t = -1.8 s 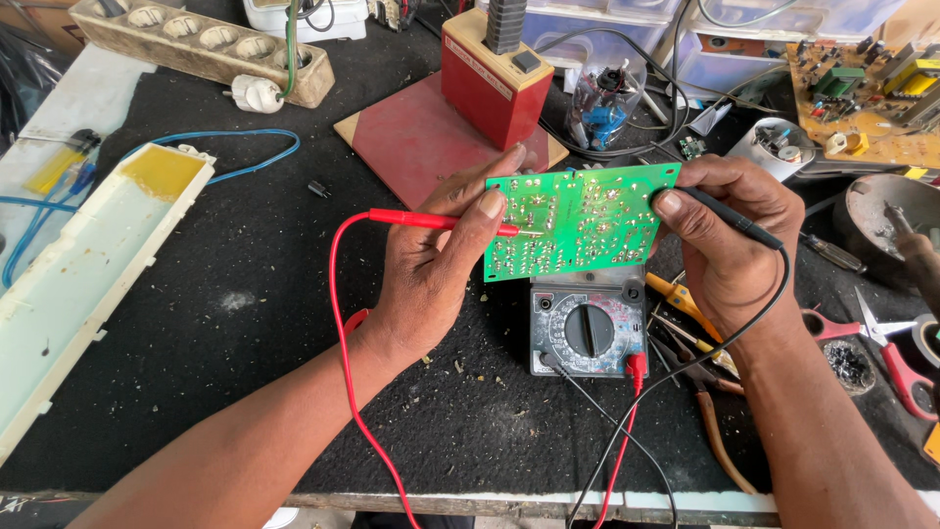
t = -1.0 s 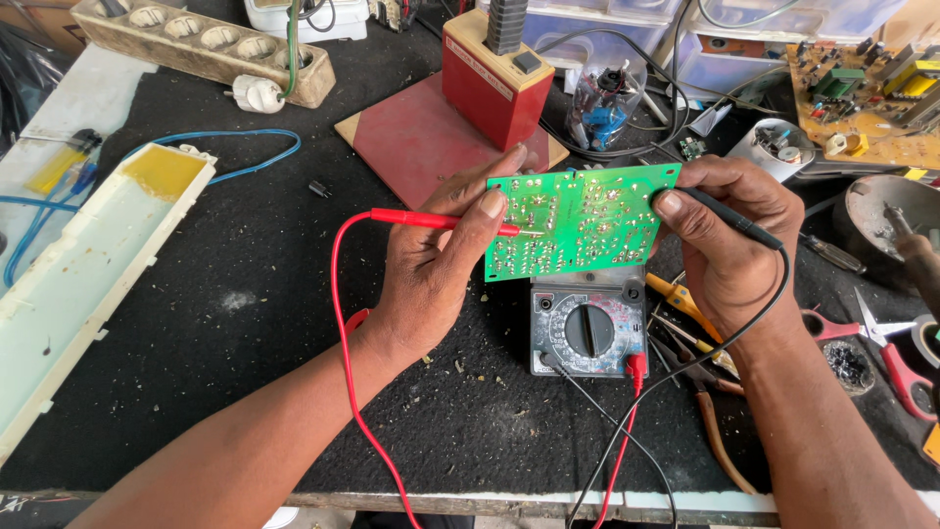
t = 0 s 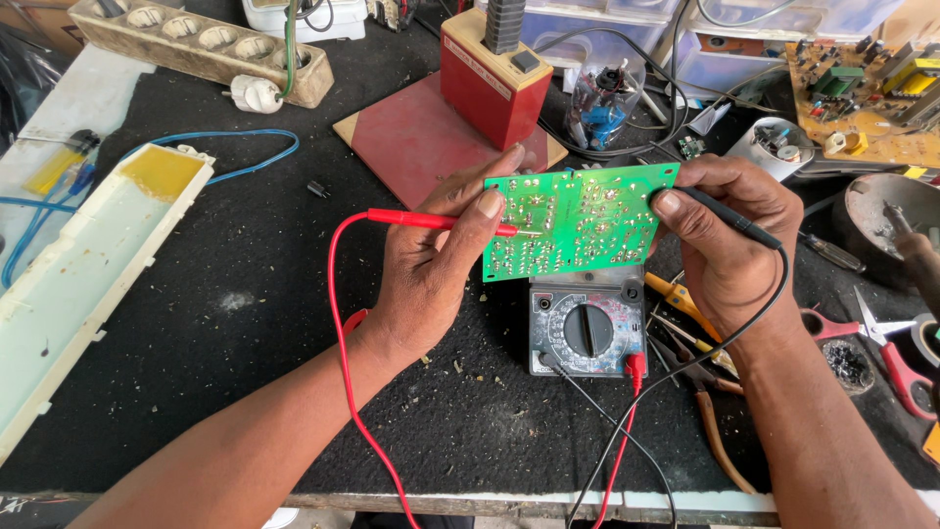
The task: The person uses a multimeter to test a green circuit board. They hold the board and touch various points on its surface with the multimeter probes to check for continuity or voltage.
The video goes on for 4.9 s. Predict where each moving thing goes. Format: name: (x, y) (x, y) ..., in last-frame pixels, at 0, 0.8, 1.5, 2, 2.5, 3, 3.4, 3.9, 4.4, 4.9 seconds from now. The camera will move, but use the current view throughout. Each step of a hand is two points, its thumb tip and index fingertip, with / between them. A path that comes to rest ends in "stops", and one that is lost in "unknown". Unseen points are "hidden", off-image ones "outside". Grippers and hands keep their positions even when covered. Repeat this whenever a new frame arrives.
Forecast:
green circuit board: (577, 222) (577, 222) (576, 222) (576, 220) (576, 221) (576, 221) (577, 221) (576, 220) (581, 224) (589, 237)
red multimeter probe: (435, 222) (435, 222) (433, 222) (433, 221) (434, 220) (433, 221) (433, 220) (433, 220) (439, 222) (455, 217)
left hand: (492, 203)/(516, 158) (491, 203)/(516, 157) (491, 203)/(516, 157) (493, 202)/(517, 158) (490, 202)/(515, 158) (491, 202)/(515, 158) (491, 202)/(519, 157) (491, 202)/(516, 156) (495, 208)/(517, 155) (521, 206)/(549, 166)
right hand: (664, 202)/(675, 185) (664, 204)/(676, 186) (664, 202)/(678, 184) (665, 203)/(677, 183) (664, 202)/(678, 185) (664, 204)/(676, 186) (662, 203)/(678, 185) (663, 202)/(675, 187) (668, 199)/(677, 175) (665, 186)/(678, 162)

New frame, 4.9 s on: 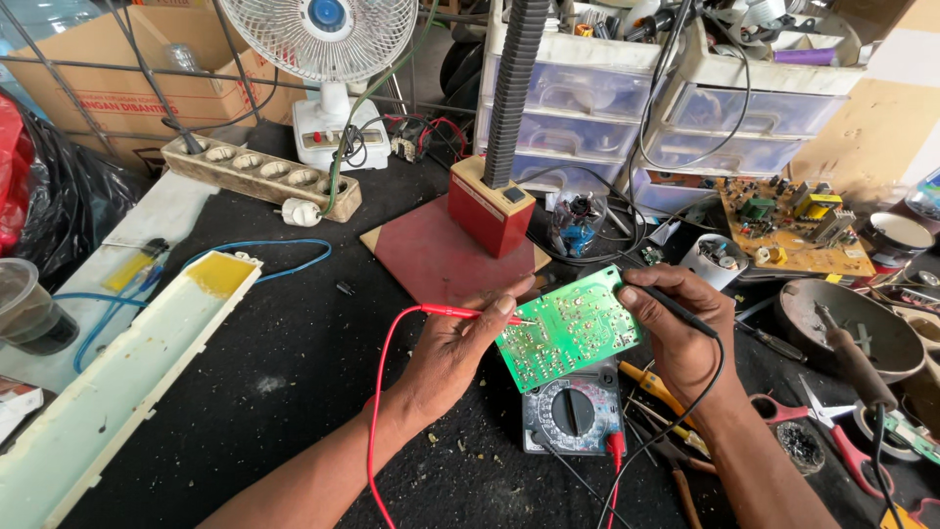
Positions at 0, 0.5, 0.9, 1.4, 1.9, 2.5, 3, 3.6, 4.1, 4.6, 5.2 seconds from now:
green circuit board: (568, 329) (596, 340) (539, 335) (488, 325) (482, 316) (535, 270) (561, 261) (561, 257) (560, 264) (526, 291) (512, 296)
red multimeter probe: (464, 313) (459, 321) (430, 292) (412, 280) (404, 283) (434, 318) (435, 322) (459, 362) (443, 344) (422, 318) (416, 320)
black multimeter probe: (679, 310) (690, 292) (571, 249) (559, 245) (555, 317) (588, 281) (631, 274) (629, 269) (630, 277) (587, 292) (580, 302)
left hand: (514, 306)/(534, 276) (508, 310)/(535, 284) (472, 275)/(502, 243) (450, 257)/(469, 227) (438, 257)/(460, 223) (458, 302)/(487, 242) (473, 301)/(485, 249) (515, 340)/(527, 336) (490, 324)/(504, 306) (471, 299)/(488, 276) (468, 296)/(498, 270)
right hand: (625, 289)/(634, 271) (639, 286)/(654, 264) (515, 268)/(522, 235) (508, 229)/(500, 222) (487, 343)/(506, 313) (552, 285)/(551, 266) (591, 287)/(593, 261) (592, 289)/(592, 261) (596, 303)/(597, 269) (560, 297)/(551, 281) (517, 309)/(533, 287)

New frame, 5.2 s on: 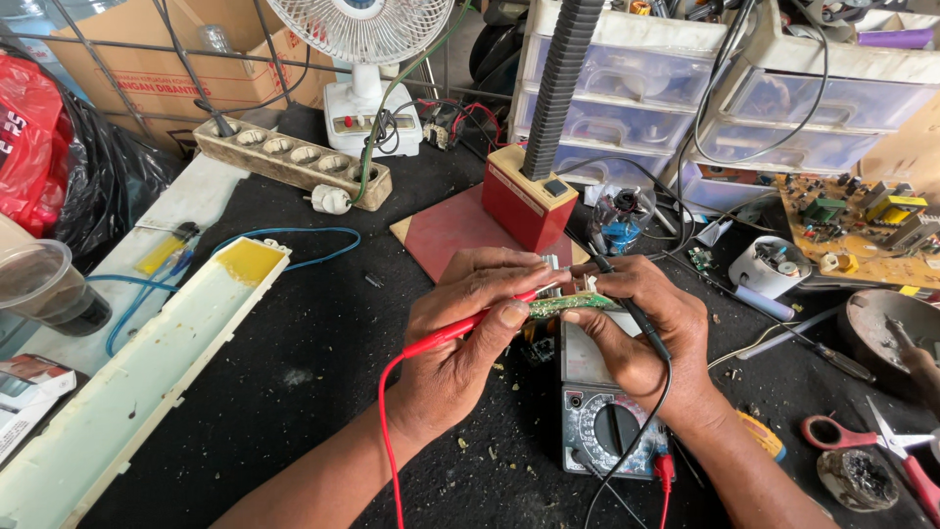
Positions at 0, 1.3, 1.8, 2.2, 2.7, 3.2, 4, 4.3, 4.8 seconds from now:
green circuit board: (561, 303) (576, 326) (549, 304) (536, 309) (531, 311) (530, 313) (547, 314) (574, 314) (552, 316)
red multimeter probe: (458, 328) (449, 396) (441, 323) (435, 299) (438, 296) (438, 296) (470, 347) (490, 381) (476, 366)
left hand: (518, 304)/(552, 276) (506, 387)/(568, 338) (471, 293)/(524, 245) (468, 263)/(516, 219) (470, 257)/(513, 216) (471, 256)/(517, 225) (511, 324)/(533, 293) (528, 370)/(554, 336) (518, 343)/(532, 309)
right hand: (562, 315)/(582, 292) (612, 344)/(601, 310) (562, 317)/(588, 292) (545, 324)/(564, 293) (547, 325)/(560, 293) (545, 327)/(556, 294) (545, 338)/(564, 314) (553, 330)/(573, 317) (550, 344)/(565, 314)

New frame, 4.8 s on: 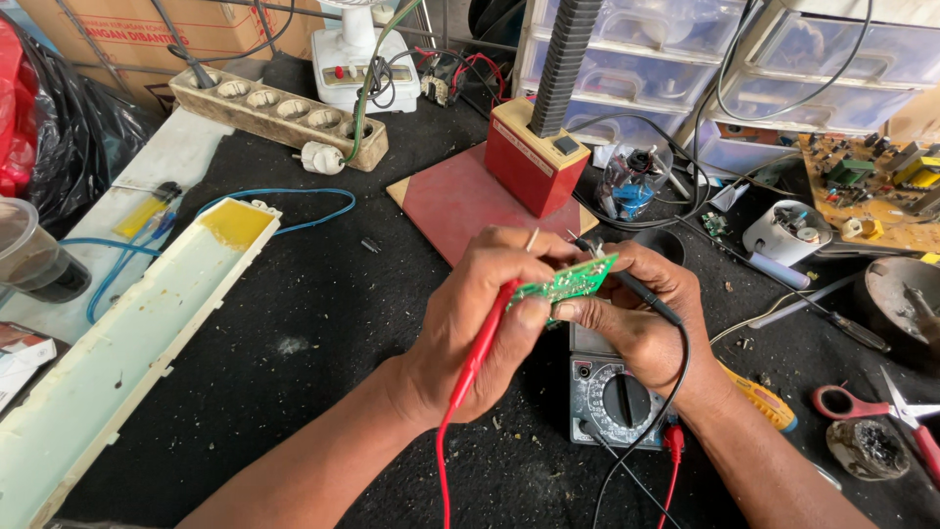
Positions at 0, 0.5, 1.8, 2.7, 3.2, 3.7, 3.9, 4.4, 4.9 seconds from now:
green circuit board: (566, 282) (537, 295) (589, 290) (594, 283) (607, 275) (611, 280) (612, 281) (560, 276) (548, 281)
red multimeter probe: (485, 336) (450, 270) (511, 376) (543, 376) (551, 383) (556, 392) (515, 409) (474, 299) (455, 273)
black multimeter probe: (643, 294) (638, 294) (656, 285) (682, 299) (697, 313) (702, 317) (699, 292) (668, 284) (656, 299)
left hand: (532, 311)/(546, 274) (499, 236)/(510, 233) (567, 323)/(562, 339) (593, 354)/(570, 388) (582, 357)/(571, 391) (582, 398)/(573, 404) (591, 356)/(572, 373) (556, 292)/(524, 290) (534, 263)/(521, 230)
right hand: (559, 312)/(576, 280) (550, 320)/(564, 286) (579, 283)/(596, 267) (613, 280)/(622, 289) (640, 297)/(630, 295) (664, 318)/(649, 307) (655, 324)/(646, 284) (587, 270)/(606, 251) (568, 280)/(586, 256)

